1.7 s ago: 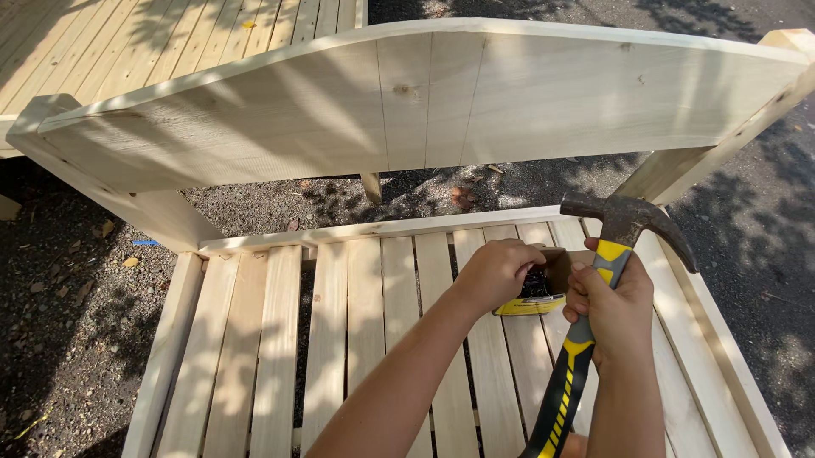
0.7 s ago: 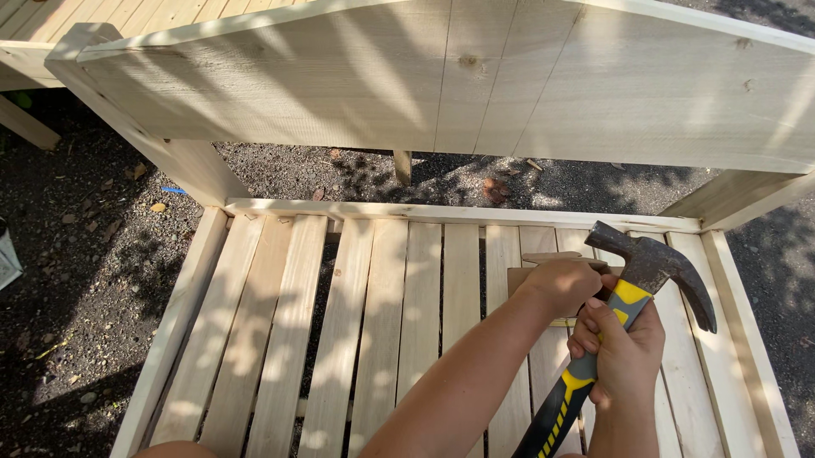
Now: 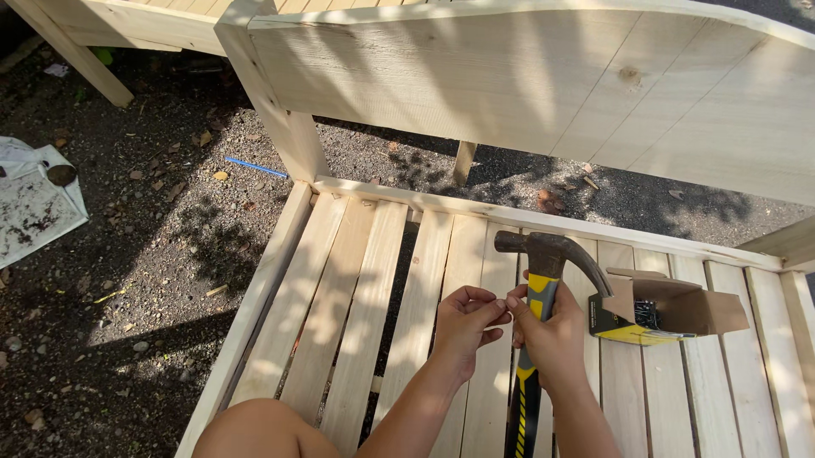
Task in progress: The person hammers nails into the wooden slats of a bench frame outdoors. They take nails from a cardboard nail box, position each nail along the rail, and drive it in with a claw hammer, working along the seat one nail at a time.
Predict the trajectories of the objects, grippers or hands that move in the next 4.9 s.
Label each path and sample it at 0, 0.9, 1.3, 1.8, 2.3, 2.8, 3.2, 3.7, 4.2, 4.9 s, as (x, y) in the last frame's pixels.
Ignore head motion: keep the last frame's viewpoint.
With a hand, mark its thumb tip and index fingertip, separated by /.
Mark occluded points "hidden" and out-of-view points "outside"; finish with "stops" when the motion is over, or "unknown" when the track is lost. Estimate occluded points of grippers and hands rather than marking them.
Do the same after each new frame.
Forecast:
claw hammer with yellow, grey and black handle: (534, 331) (515, 307) stops
pale wooden slat: (365, 316) (365, 316) (375, 304) (369, 303) (372, 304) (372, 303) (377, 294) stops
small metal nail: (502, 303) hidden hidden hidden hidden hidden (393, 221) (398, 224) stops
left hand: (503, 302)/(496, 301) (333, 277)/(330, 256) (331, 279)/(327, 259) (334, 282)/(329, 262) (332, 281)/(328, 261) (334, 260)/(340, 251) (396, 218)/(393, 219) (399, 220)/(395, 221) stops
right hand: (511, 300)/(523, 276) (427, 265)/(431, 248) (371, 268)/(376, 263) (375, 270)/(366, 248) (379, 282)/(399, 242) (379, 281)/(398, 243) (379, 286)/(398, 247) (377, 285)/(397, 249) stops

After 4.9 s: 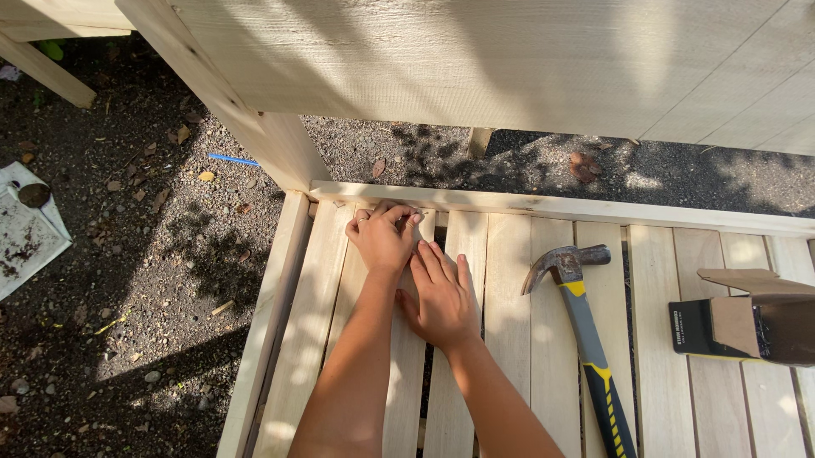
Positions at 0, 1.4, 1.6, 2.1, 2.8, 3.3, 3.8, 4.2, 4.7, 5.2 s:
claw hammer with yellow, grey and black handle: (587, 331) (479, 276) (471, 273) (463, 271) (471, 272) (453, 262) (481, 276) (598, 333) outside outside
left hand: (416, 215)/(411, 216) (418, 214)/(414, 216) (418, 215)/(415, 215) (420, 215)/(414, 215) (406, 218)/(389, 198) (398, 221)/(384, 197) (388, 209)/(380, 200) (425, 267)/(426, 256) (734, 298)/(739, 313) (736, 319)/(727, 320)
right hand: (403, 294)/(416, 254) (458, 252)/(475, 255) (451, 247)/(467, 247) (444, 247)/(464, 251) (452, 248)/(469, 249) (439, 245)/(461, 249) (459, 252)/(475, 255) (560, 300)/(562, 304) (785, 340)/(786, 333) (803, 349)/(814, 343)

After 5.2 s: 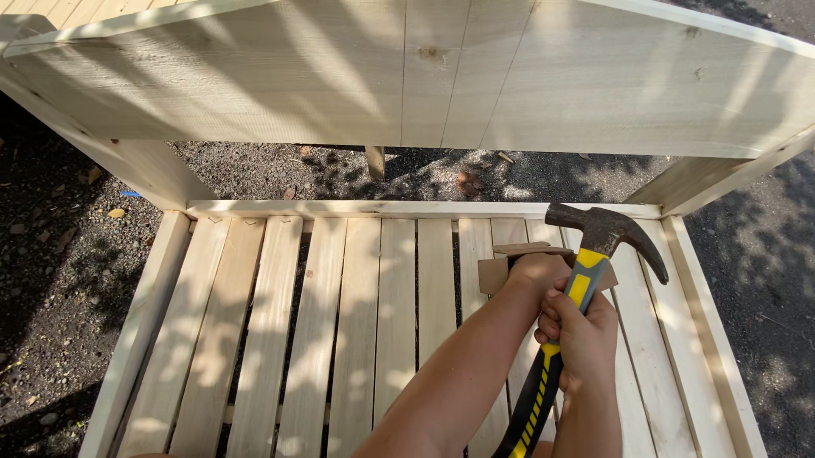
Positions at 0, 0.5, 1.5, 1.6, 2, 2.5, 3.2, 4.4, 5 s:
claw hammer with yellow, grey and black handle: (567, 316) (561, 307) (397, 332) (398, 331) (394, 336) (390, 341) (390, 341) (396, 293) (379, 273)
small metal nail: hidden hidden (311, 255) (318, 235) (329, 229) (332, 230) (333, 229) (340, 230) (340, 230)
left hand: (556, 289)/(552, 292) (536, 261)/(542, 254) (323, 254)/(318, 257) (327, 236)/(323, 240) (334, 229)/(328, 232) (334, 231)/(330, 232) (339, 227)/(331, 230) (349, 230)/(334, 231) (348, 234)/(335, 230)
right hand: (551, 293)/(558, 288) (545, 281)/(553, 276) (377, 313)/(386, 317) (378, 317)/(386, 321) (375, 324)/(382, 327) (373, 325)/(380, 331) (372, 325)/(379, 331) (375, 273)/(387, 282) (360, 258)/(378, 259)

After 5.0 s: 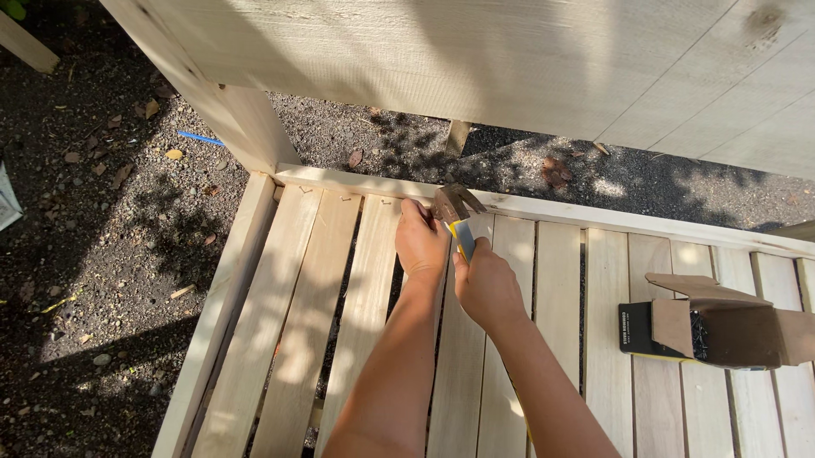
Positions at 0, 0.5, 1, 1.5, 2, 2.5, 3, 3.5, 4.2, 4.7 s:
claw hammer with yellow, grey and black handle: (478, 274) (507, 311) (497, 293) (489, 271) (496, 281) (485, 265) (483, 270) (494, 274) (492, 279) (563, 327)
left hand: (433, 218)/(421, 212) (433, 252)/(432, 233) (446, 271)/(439, 241) (448, 275)/(440, 241) (450, 275)/(442, 240) (450, 272)/(442, 240) (453, 274)/(442, 240) (450, 272)/(440, 239) (446, 268)/(439, 237) (436, 292)/(447, 278)
right hand: (459, 254)/(476, 257) (489, 280)/(496, 299) (478, 264)/(489, 269) (467, 245)/(481, 248) (472, 253)/(486, 256) (462, 238)/(478, 243) (458, 238)/(474, 242) (470, 245)/(484, 254) (468, 246)/(482, 255) (534, 289)/(541, 300)

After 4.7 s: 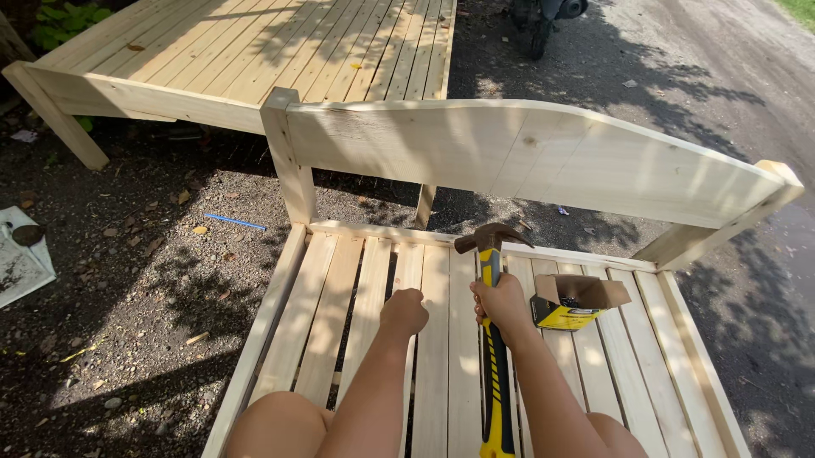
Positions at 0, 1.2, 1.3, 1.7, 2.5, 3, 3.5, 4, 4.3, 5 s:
claw hammer with yellow, grey and black handle: (490, 305) (661, 334) (661, 339) (645, 347) (615, 338) (616, 341) (514, 322) (480, 322) (467, 328) (466, 343)
small metal nail: hidden hidden hidden hidden hidden hidden (505, 303) (460, 308) (417, 274) (425, 266)
left hand: (414, 311)/(421, 303) (515, 291)/(521, 285) (508, 276)/(516, 269) (503, 293)/(511, 289) (557, 348)/(557, 348) (570, 323)/(575, 324) (503, 301)/(506, 297) (458, 309)/(458, 302) (418, 274)/(417, 272) (423, 266)/(424, 269)
right hand: (472, 285)/(476, 291) (643, 305)/(650, 312) (646, 306)/(654, 310) (629, 316)/(633, 317) (603, 315)/(603, 315) (605, 315)/(609, 319) (500, 306)/(502, 301) (462, 309)/(467, 305) (455, 307)/(458, 315) (451, 328)/(456, 332)

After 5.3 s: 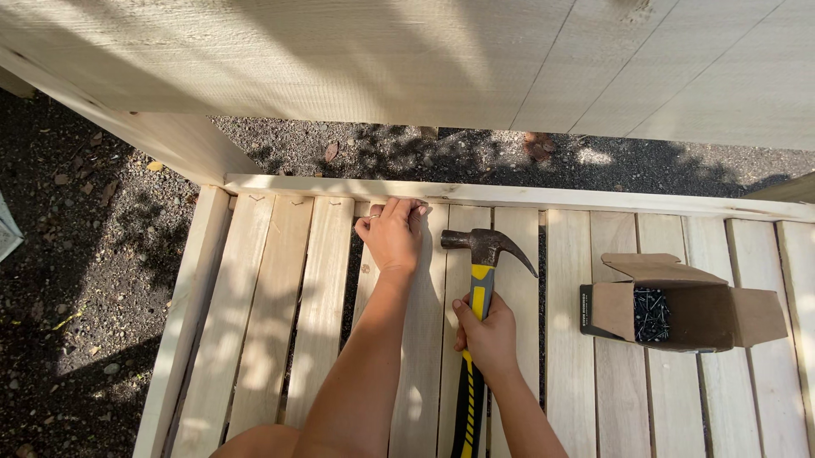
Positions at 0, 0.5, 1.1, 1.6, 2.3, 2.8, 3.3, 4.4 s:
claw hammer with yellow, grey and black handle: (476, 326) (475, 326) (477, 324) (481, 291) (482, 285) (488, 286) (485, 275) (513, 291)
left hand: (422, 206)/(419, 210) (422, 210)/(417, 211) (429, 213)/(424, 215) (431, 215)/(424, 214) (436, 213)/(426, 211) (430, 259)/(423, 235) (433, 258)/(425, 233) (429, 242)/(424, 225)
right hand: (457, 302)/(464, 305) (455, 304)/(463, 307) (458, 299)/(464, 306) (458, 266)/(474, 269) (463, 256)/(477, 262) (467, 258)/(480, 263) (458, 249)/(475, 249) (491, 256)/(504, 268)

